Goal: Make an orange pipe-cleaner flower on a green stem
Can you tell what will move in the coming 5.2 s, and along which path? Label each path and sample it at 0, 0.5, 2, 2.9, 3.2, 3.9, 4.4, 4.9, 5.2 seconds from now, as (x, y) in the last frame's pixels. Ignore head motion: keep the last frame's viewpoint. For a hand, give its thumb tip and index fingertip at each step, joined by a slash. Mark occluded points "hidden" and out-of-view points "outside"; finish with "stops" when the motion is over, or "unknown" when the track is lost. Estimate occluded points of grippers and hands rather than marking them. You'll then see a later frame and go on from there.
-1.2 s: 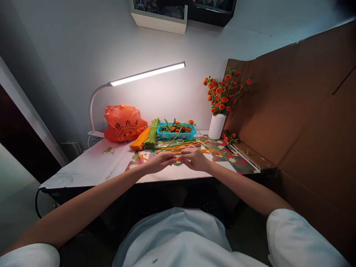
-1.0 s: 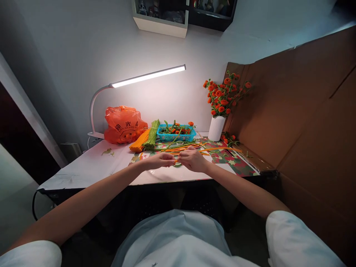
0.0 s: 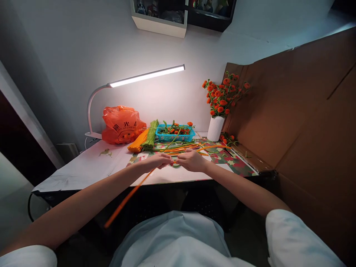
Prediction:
long orange pipe cleaner: (174, 162) (176, 161) (175, 166) (174, 162) (176, 164) (176, 160) (184, 146) (182, 149) (192, 148)
left hand: (175, 163)/(170, 166) (174, 162)/(173, 166) (173, 165)/(172, 169) (176, 164)/(171, 168) (174, 164)/(173, 167) (177, 163)/(174, 166) (165, 150)/(162, 155) (166, 152)/(165, 156) (163, 148)/(161, 153)
right hand: (178, 162)/(179, 166) (176, 163)/(181, 168) (177, 167)/(181, 170) (176, 162)/(179, 166) (178, 162)/(180, 171) (178, 162)/(182, 165) (204, 148)/(203, 149) (194, 152)/(196, 156) (206, 147)/(207, 150)

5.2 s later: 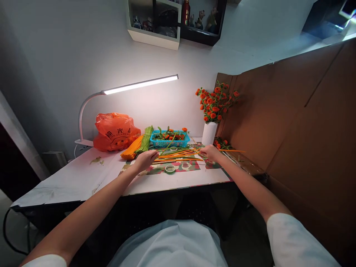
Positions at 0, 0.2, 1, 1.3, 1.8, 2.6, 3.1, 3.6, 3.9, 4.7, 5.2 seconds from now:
long orange pipe cleaner: (186, 154) (185, 153) (185, 154) (189, 155) (189, 158) (192, 158) (193, 157) (192, 158) (192, 159) (193, 159) (190, 145)
thin wooden stick: (190, 159) (190, 159) (169, 154) (172, 150) (166, 145) (170, 157) (168, 156) (164, 146) (169, 154) (168, 156) (164, 153)
left hand: (158, 155)/(156, 160) (158, 152)/(156, 158) (155, 164)/(155, 164) (156, 157)/(156, 159) (161, 156)/(160, 154) (164, 159)/(161, 161) (164, 163)/(161, 165) (157, 154)/(157, 153) (161, 160)/(162, 158) (161, 159)/(160, 156) (165, 160)/(164, 156)
right hand: (200, 152)/(202, 156) (198, 154)/(199, 158) (172, 151)/(169, 154) (172, 152)/(170, 154) (164, 161)/(166, 166) (168, 157)/(166, 162) (169, 155)/(170, 157) (167, 157)/(167, 161) (168, 157)/(172, 164) (167, 158)/(171, 162) (161, 152)/(165, 156)

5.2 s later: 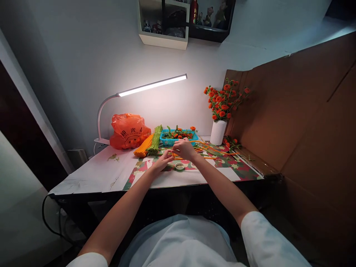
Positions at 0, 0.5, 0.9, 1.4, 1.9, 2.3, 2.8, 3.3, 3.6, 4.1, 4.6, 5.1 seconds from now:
long orange pipe cleaner: (199, 143) (198, 150) (198, 154) stops
thin wooden stick: (174, 151) (177, 145) (170, 142) (172, 141) (176, 143) (177, 144) (174, 143) (176, 143) (177, 142) (180, 142) stops
left hand: (175, 157)/(174, 153) (169, 155)/(171, 156) (169, 151)/(167, 153) (170, 151)/(168, 151) (171, 153)/(169, 154) (172, 152)/(169, 154) (171, 154)/(171, 154) (169, 153)/(169, 156) (172, 151)/(171, 155) (175, 155)/(174, 156) (172, 151)/(171, 157) (172, 152)/(171, 156)
right hand: (171, 150)/(175, 153) (167, 154)/(169, 157) (172, 153)/(168, 152) (170, 150)/(169, 151) (170, 155)/(170, 155) (170, 153)/(171, 154) (169, 151)/(170, 152) (168, 151)/(169, 153) (171, 152)/(170, 152) (172, 152)/(175, 153) (174, 152)/(173, 155) (172, 152)/(171, 153)

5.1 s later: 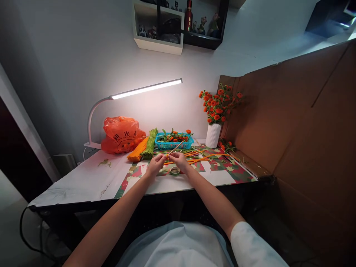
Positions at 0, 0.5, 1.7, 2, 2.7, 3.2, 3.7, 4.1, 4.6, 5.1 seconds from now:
left hand: (167, 157)/(166, 161) (173, 161)/(171, 163) (170, 160)/(168, 166) (171, 160)/(167, 166) (170, 159)/(169, 164) (173, 164)/(171, 165) (170, 159)/(169, 165) stops
right hand: (167, 156)/(166, 158) (169, 157)/(172, 160) (169, 159)/(170, 161) (169, 161)/(170, 163) (171, 158)/(171, 161) (170, 158)/(175, 162) (170, 160)/(170, 161) stops

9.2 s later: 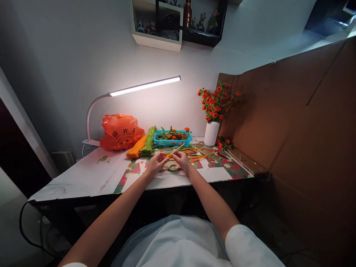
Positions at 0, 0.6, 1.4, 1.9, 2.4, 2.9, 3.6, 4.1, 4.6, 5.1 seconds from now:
long orange pipe cleaner: (191, 160) (190, 160) (198, 150) (201, 156) (202, 143) (196, 139) (195, 140) (170, 136) (171, 126) (172, 128)
thin wooden stick: (177, 150) (175, 150) (174, 154) (179, 156) (177, 151) (180, 136) (178, 140) (177, 136) (176, 122) (177, 128)
left hand: (171, 158)/(167, 158) (169, 158)/(167, 162) (169, 158)/(168, 163) (171, 158)/(170, 165) (172, 151)/(171, 157) (174, 137)/(172, 146) (172, 141)/(169, 146) (169, 132)/(167, 140) (169, 124)/(168, 131) (171, 129)/(168, 134)
right hand: (170, 155)/(171, 157) (168, 160)/(167, 159) (173, 155)/(176, 157) (176, 163)/(181, 164) (176, 151)/(179, 155) (175, 141)/(176, 147) (177, 136)/(176, 140) (170, 134)/(175, 139) (173, 127)/(173, 133) (175, 128)/(174, 131)

